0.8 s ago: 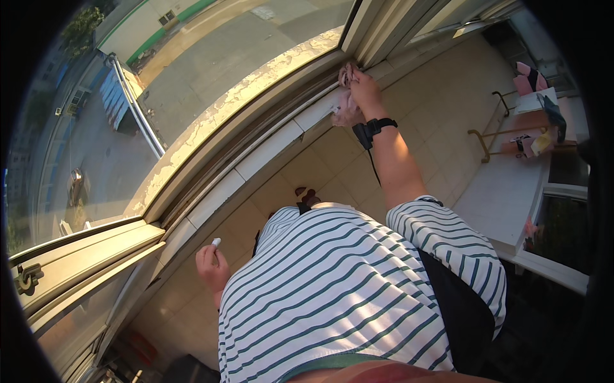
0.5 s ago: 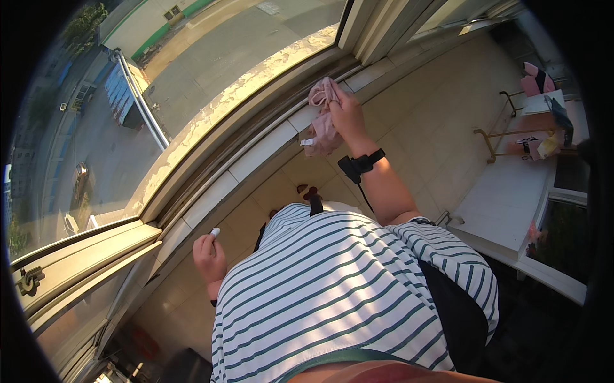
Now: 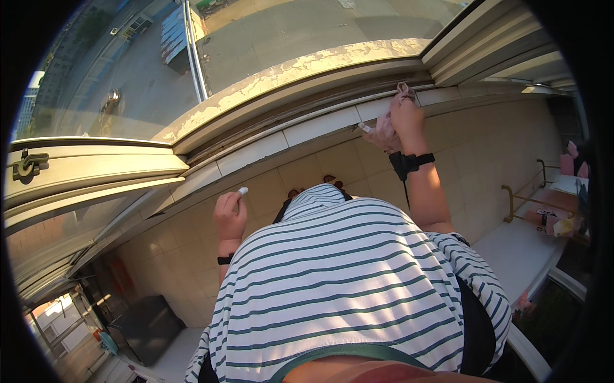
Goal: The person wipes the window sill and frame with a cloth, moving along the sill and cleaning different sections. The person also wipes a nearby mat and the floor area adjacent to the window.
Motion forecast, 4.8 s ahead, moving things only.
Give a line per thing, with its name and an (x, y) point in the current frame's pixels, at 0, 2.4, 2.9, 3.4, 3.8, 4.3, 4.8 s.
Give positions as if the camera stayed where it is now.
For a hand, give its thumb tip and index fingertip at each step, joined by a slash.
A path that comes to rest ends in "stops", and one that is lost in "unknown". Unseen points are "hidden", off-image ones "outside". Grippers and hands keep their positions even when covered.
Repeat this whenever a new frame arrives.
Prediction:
pink cleaning cloth: (389, 123) (205, 180) (204, 177) (207, 177) (207, 179) stops
sliding glass window sash: (62, 225) hidden hidden (86, 183) (168, 68) (266, 17) (259, 25)
left hand: (241, 199)/(240, 194) (220, 177)/(207, 168) (221, 174)/(206, 167) (224, 173)/(212, 170) (223, 176)/(213, 171) (212, 178)/(204, 172) (212, 178)/(205, 171)

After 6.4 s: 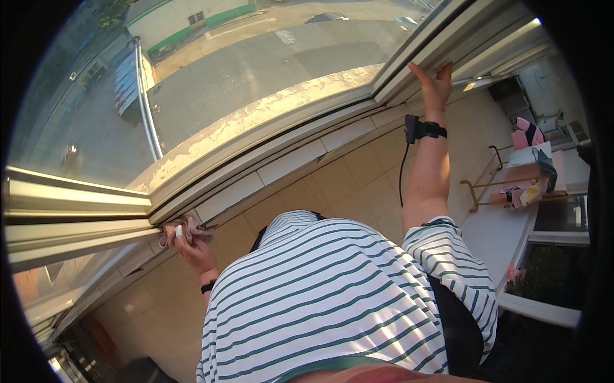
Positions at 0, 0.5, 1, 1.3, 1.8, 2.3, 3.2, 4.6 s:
pink cleaning cloth: (185, 232) (190, 225) (188, 234) (157, 220) (160, 217) (175, 209) (242, 175) (332, 129)
sliding glass window sash: (216, 67) (215, 99) stops
left hand: (193, 235)/(178, 228) (196, 233)/(181, 226) (191, 267)/(163, 264) (201, 292)/(183, 289) (188, 260)/(169, 253) (189, 263)/(169, 253) (195, 251)/(174, 240) (213, 240)/(200, 226)
right hand: (412, 65)/(445, 57) (268, 176)/(261, 162) (206, 234)/(183, 230) (179, 226)/(153, 223) (177, 219)/(157, 213) (190, 214)/(170, 205) (251, 175)/(234, 169) (337, 127)/(343, 107)

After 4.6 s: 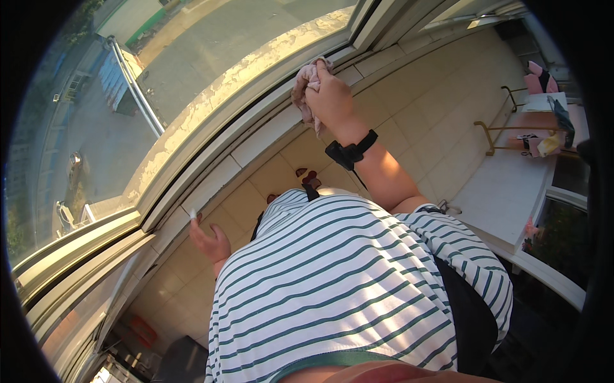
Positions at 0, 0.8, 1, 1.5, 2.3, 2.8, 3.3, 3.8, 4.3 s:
pink cleaning cloth: (308, 88) (181, 200) (195, 205) (344, 114) (355, 66) (337, 75) (194, 186) (173, 209) (251, 136)
left hand: (210, 226)/(193, 216) (202, 248)/(184, 242) (198, 255)/(181, 251) (191, 231)/(179, 225) (195, 232)/(184, 225) (201, 235)/(188, 226) (202, 246)/(190, 240) (202, 260)/(189, 255) (199, 253)/(185, 248)
right hand: (313, 85)/(317, 61) (193, 206)/(176, 181) (196, 200)/(188, 176) (357, 88)/(365, 90) (356, 70)/(354, 45) (326, 78)/(336, 55) (206, 196)/(187, 195) (180, 218)/(164, 218) (262, 150)/(246, 145)

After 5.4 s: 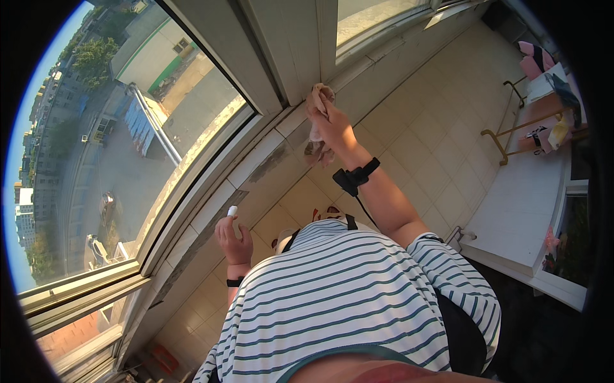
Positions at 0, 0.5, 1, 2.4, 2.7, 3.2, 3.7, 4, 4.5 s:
pink cleaning cloth: (319, 117) (334, 88) (339, 75) (430, 21) (423, 36) (349, 87) (255, 160) (263, 153) (323, 101)
left hand: (239, 226)/(233, 216) (263, 180)/(260, 168) (338, 90)/(341, 81) (329, 95)/(316, 74) (340, 101)/(330, 82) (362, 168)/(349, 161) (372, 218)/(359, 215) (363, 218)/(350, 216) (352, 191)/(339, 184)
right hand: (316, 110)/(317, 89) (320, 105)/(327, 84) (341, 95)/(328, 76) (428, 26)/(427, 25) (420, 42)/(419, 42) (368, 101)/(350, 89) (278, 171)/(253, 165) (285, 163)/(262, 153) (337, 109)/(322, 101)

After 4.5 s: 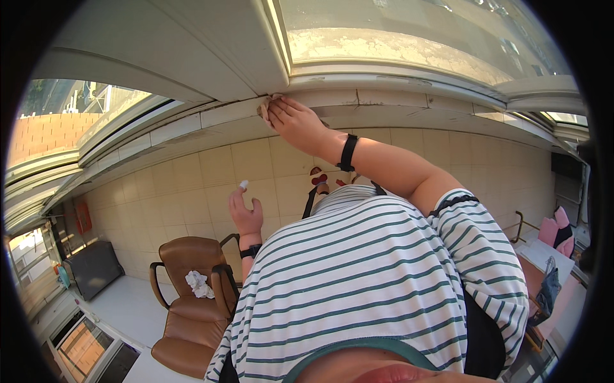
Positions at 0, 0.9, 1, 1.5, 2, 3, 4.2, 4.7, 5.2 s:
pink cleaning cloth: (272, 107) (422, 99) (436, 98) (477, 104) (486, 121) (380, 92) (263, 96) (300, 91) (454, 99)
left hand: (252, 199)/(243, 187) (319, 162)/(320, 143) (330, 156)/(333, 137) (385, 140)/(392, 125) (389, 129)/(397, 115) (333, 169)/(335, 152) (308, 226)/(298, 215) (307, 209)/(298, 195) (344, 142)/(346, 126)
right hand: (280, 123)/(269, 107) (422, 111)/(422, 98) (433, 109)/(434, 99) (473, 110)/(471, 100) (493, 118)/(489, 112) (373, 96)/(378, 93) (269, 116)/(262, 107) (303, 111)/(300, 106) (448, 108)/(449, 100)

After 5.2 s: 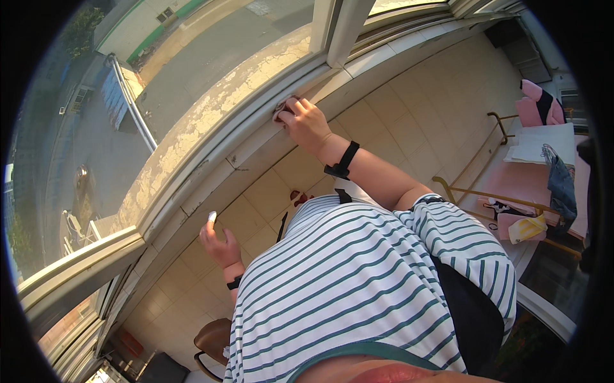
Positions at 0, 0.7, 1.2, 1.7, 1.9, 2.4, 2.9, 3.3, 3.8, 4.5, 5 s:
pink cleaning cloth: (284, 109) (328, 93) (390, 57) (398, 58) (421, 41) (447, 31) (457, 44) (453, 33) (424, 47) (436, 28) (431, 37)
left hand: (223, 230)/(212, 220) (284, 174)/(278, 159) (292, 165)/(286, 151) (312, 122)/(311, 108) (322, 113)/(321, 99) (352, 101)/(348, 88) (359, 96)/(356, 83) (355, 88)/(354, 76) (352, 90)/(352, 79) (416, 65)/(409, 43) (430, 33)/(418, 9)
right hand: (285, 124)/(278, 117) (333, 97)/(322, 87) (374, 61)/(367, 55) (399, 51)/(394, 45) (421, 44)/(415, 38) (447, 34)/(443, 30) (463, 24)/(462, 27) (450, 40)/(451, 40) (424, 45)/(421, 41) (449, 22)/(444, 15) (435, 23)/(427, 20)

